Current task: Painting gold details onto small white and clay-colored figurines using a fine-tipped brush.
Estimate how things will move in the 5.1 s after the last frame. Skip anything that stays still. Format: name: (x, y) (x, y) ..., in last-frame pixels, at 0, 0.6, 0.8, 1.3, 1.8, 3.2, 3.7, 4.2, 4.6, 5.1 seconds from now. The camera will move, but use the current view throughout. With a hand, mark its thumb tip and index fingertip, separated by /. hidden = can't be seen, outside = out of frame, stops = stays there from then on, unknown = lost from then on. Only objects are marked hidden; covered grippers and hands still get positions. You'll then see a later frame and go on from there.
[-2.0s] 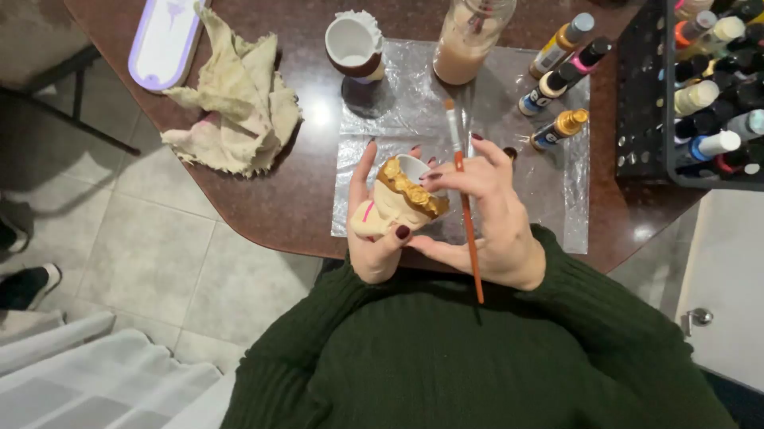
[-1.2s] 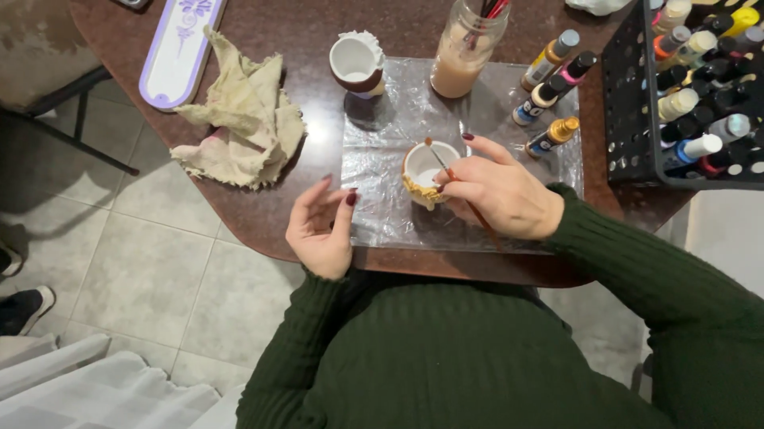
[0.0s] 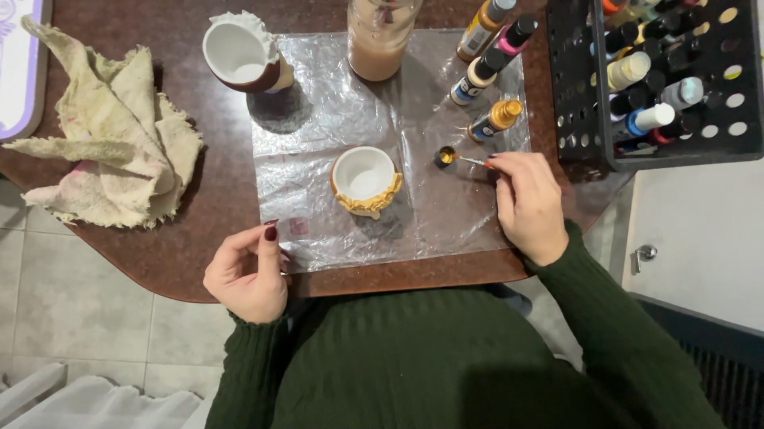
white-crowned figurine pot with dark brown hair: (246, 55) (246, 55) (246, 55) (239, 58) (223, 55) (454, 275) (430, 259) (436, 257) stops
orange-handled paintbrush: (499, 168) (508, 169) (501, 168) (496, 178) (504, 178) hidden (625, 188) (618, 145) (541, 158) (661, 65)
left hand: (271, 230)/(270, 228) (269, 218)/(262, 232) (249, 187)/(246, 172) (286, 61)/(235, 67) (230, 59)/(209, 62) (459, 321)/(434, 236) (444, 296)/(412, 226) (438, 290)/(422, 261) stops
right hand: (502, 174)/(494, 159) (506, 174)/(500, 161) (502, 176)/(493, 161) (497, 182)/(491, 169) (504, 181)/(499, 169) (477, 324)/(541, 178) (624, 195)/(663, 144) (560, 162)/(548, 157) (503, 159)/(498, 152) (597, 83)/(583, 90)

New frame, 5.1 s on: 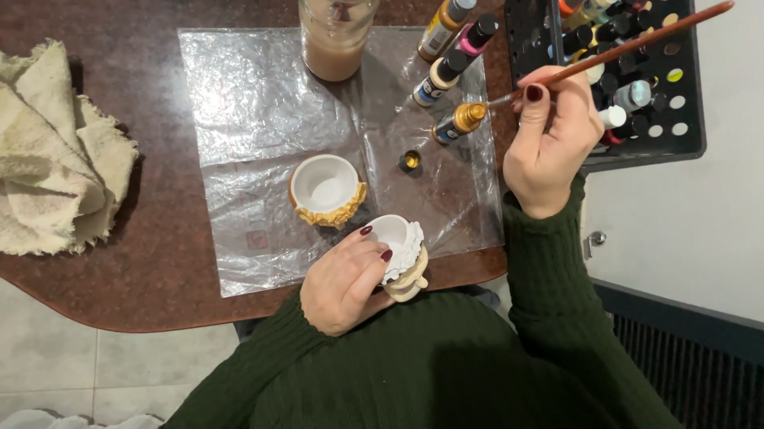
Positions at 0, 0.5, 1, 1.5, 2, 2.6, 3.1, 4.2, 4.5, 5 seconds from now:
white-crowned figurine pot with dark brown hair: (398, 255) (396, 256) (391, 252) (386, 283) stops
orange-handled paintbrush: (594, 61) (577, 60) (533, 227) (550, 290) (544, 292) (546, 288) (563, 283) (538, 201) (540, 203) (537, 181)
left hand: (399, 285)/(385, 258) (406, 286)/(383, 258) (402, 287)/(377, 252) (378, 291)/(361, 303) (381, 290)/(366, 301) (381, 292)/(366, 302) (382, 291)/(365, 300) (385, 296)/(360, 290) stops
right hand: (539, 78)/(527, 84) (525, 79)/(514, 84) (493, 225)/(497, 212) (491, 287)/(494, 272) (481, 281)/(481, 273) (485, 282)/(486, 270) (489, 284)/(491, 275) (475, 230)/(473, 223) (469, 234)/(467, 229) (471, 218)/(465, 211)

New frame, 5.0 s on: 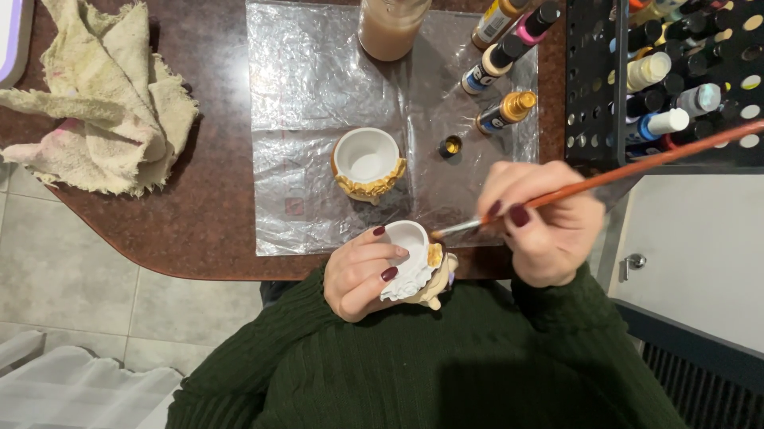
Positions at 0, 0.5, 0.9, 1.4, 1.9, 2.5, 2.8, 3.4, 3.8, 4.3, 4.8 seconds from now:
white-crowned figurine pot with dark brown hair: (417, 265) (412, 262) (412, 260) (412, 262) (414, 261) (415, 258) (412, 257) (415, 259) (414, 256) (412, 250) (413, 249)
orange-handled paintbrush: (593, 181) (592, 262) (592, 273) (596, 285) (590, 307) (589, 317) (663, 262) (664, 85) (673, 108) (539, 299) (535, 309)
left hand: (412, 283)/(387, 271) (407, 280)/(383, 272) (412, 279)/(384, 270) (409, 277)/(384, 269) (408, 276)/(385, 271) (409, 274)/(387, 270) (411, 275)/(387, 270) (410, 277)/(388, 272) (419, 277)/(388, 268) (427, 282)/(384, 261) (422, 277)/(392, 261)
right hand: (515, 211)/(509, 204) (520, 257)/(528, 243) (514, 262)/(525, 246) (522, 270)/(529, 252) (509, 286)/(517, 267) (503, 288)/(509, 272) (618, 243)/(635, 231) (587, 78)/(586, 92) (594, 87)/(587, 94) (493, 273)/(502, 265) (488, 273)/(494, 270)

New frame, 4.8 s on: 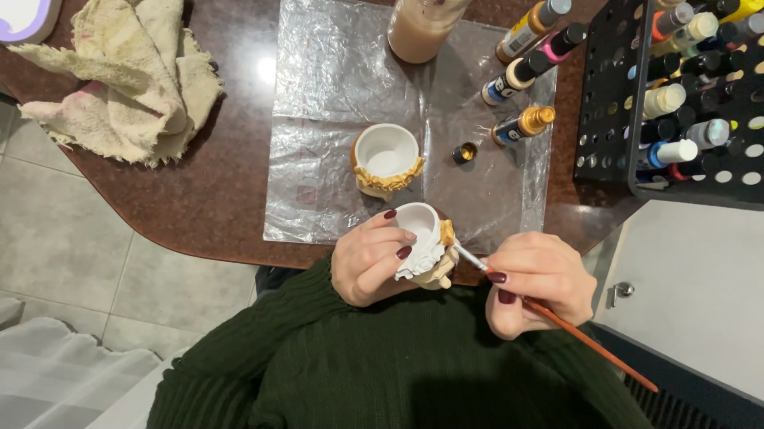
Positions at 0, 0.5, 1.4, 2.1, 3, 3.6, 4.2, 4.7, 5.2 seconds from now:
orange-handled paintbrush: (544, 311) (565, 306) (590, 302) (608, 204) (606, 224) (608, 238) (612, 266) (592, 311) (594, 310)
right hand: (499, 274)/(507, 270) (521, 280)/(531, 273) (482, 271)/(494, 249) (534, 215)/(534, 209) (519, 229)/(520, 217) (528, 234)/(522, 223) (532, 246)/(532, 237) (493, 277)/(494, 259) (500, 278)/(499, 262)

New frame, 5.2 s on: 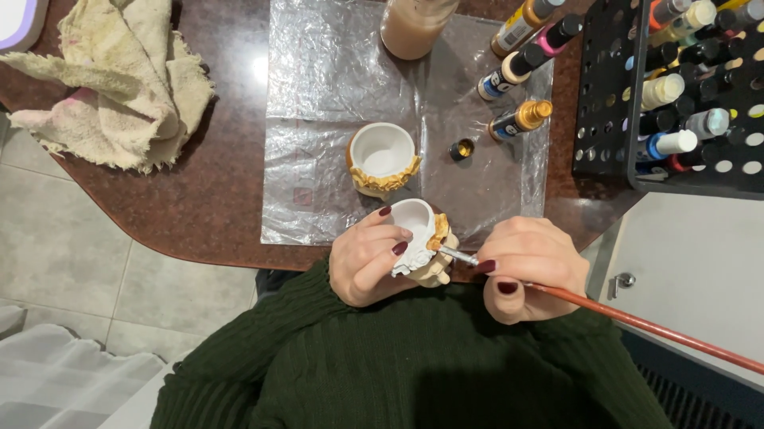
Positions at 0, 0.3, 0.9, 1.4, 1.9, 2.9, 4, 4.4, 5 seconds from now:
white-crowned figurine pot with dark brown hair: (421, 242) (421, 241) (421, 241) (421, 241) (422, 241) (437, 232) (427, 231) stops
orange-handled paintbrush: (591, 305) (590, 301) (595, 293) (593, 298) (597, 299) (497, 253) (690, 82) (665, 77) (590, 267)
left hand: (431, 271)/(399, 249) (432, 273)/(400, 251) (433, 273)/(399, 251) (434, 272)/(399, 249) (433, 274)/(400, 251) (429, 295)/(412, 227) (421, 261)/(419, 235) stops
right hand: (497, 275)/(496, 258) (495, 275)/(493, 258) (510, 272)/(509, 257) (496, 270)/(495, 257) (506, 273)/(506, 260) (441, 284)/(486, 201) (621, 82)/(600, 98) (600, 82)/(585, 99) (545, 241)/(555, 236)

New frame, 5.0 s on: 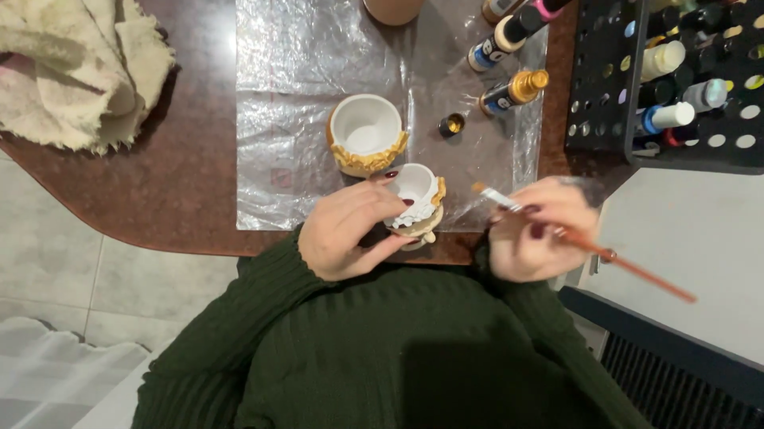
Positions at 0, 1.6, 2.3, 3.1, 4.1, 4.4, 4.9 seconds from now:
orange-handled paintbrush: (579, 242) (553, 286) (545, 298) (557, 289) (575, 252) (559, 280) (525, 285)
right hand: (533, 216)/(544, 210) (467, 239)/(473, 230) (458, 245)/(464, 239) (467, 243)/(468, 238) (494, 226)/(493, 218) (479, 237)/(480, 228) (478, 247)/(482, 236)

